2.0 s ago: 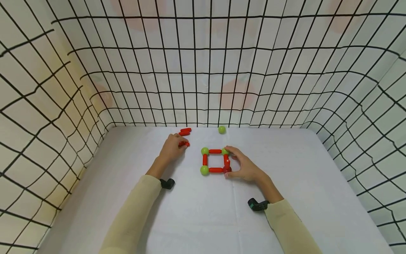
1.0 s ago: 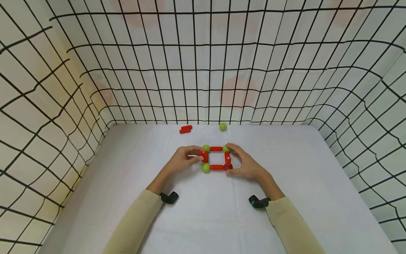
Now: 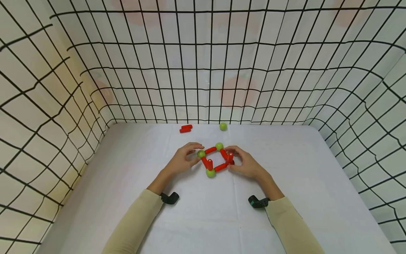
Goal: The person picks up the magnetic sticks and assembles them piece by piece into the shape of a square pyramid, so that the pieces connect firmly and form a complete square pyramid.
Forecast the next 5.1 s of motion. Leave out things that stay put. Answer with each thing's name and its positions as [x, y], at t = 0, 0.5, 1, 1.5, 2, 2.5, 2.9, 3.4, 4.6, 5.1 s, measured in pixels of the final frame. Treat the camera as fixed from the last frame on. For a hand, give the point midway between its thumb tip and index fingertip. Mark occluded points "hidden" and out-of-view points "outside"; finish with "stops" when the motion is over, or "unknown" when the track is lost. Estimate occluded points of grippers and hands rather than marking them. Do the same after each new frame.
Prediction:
red magnetic stick: [210, 165] [220, 162] [226, 161] [227, 161] [226, 161] [226, 161] [226, 161] [226, 161] [226, 161] [229, 158]
red magnetic stick: [185, 131] [185, 131] [185, 131] [185, 131] [185, 131] [186, 130] [186, 134] [189, 136] [204, 158] [208, 165]
left hand: [205, 154] [207, 162] [209, 167] [203, 150] [192, 135] [188, 132] [188, 134] [192, 138] [207, 159] [203, 152]

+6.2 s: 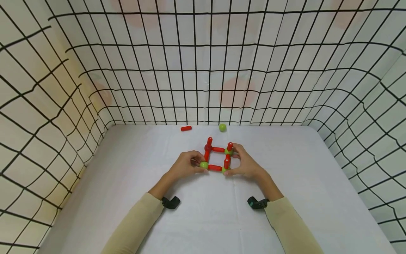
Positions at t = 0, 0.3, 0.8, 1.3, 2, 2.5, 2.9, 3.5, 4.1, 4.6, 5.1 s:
red magnetic stick: [226, 164] [227, 162] [227, 162] [227, 162] [227, 162] [227, 162] [227, 162] [227, 162] [223, 158] stops
red magnetic stick: [186, 128] [186, 128] [186, 128] [187, 128] [189, 137] [196, 146] [203, 155] [205, 161] [209, 157] stops
left hand: [209, 166] [206, 156] [192, 132] [191, 129] [193, 138] [199, 146] [206, 156] [208, 160] [212, 158] [214, 158] [209, 149]

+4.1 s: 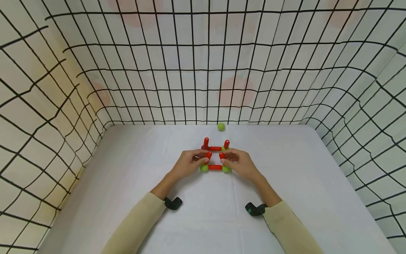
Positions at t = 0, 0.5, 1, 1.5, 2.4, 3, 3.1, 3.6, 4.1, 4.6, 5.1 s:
red magnetic stick: [226, 144] [226, 144] [226, 144] [225, 146] [221, 151] [221, 151] stops
green magnetic ball: [221, 127] [221, 127] [221, 127] [221, 127] [221, 127] [221, 127] [221, 127] [221, 127] [221, 127] [218, 129] [211, 134]
left hand: [211, 157] [214, 157] [208, 149] [212, 152] [214, 156] [212, 143] [212, 140] [217, 130] [224, 129] [224, 130] [216, 135]
right hand: [224, 158] [222, 158] [230, 151] [226, 152] [223, 156] [225, 157] [225, 158] [228, 159] stops

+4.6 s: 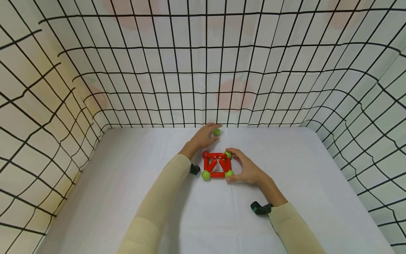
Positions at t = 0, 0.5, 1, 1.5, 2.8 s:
green magnetic ball: [217, 132] [210, 138] [211, 146] [216, 157] [215, 157]
left hand: [223, 133] [216, 138] [214, 146] [219, 157] [217, 159]
right hand: [228, 164] [228, 164] [227, 164] [226, 164] [225, 155]

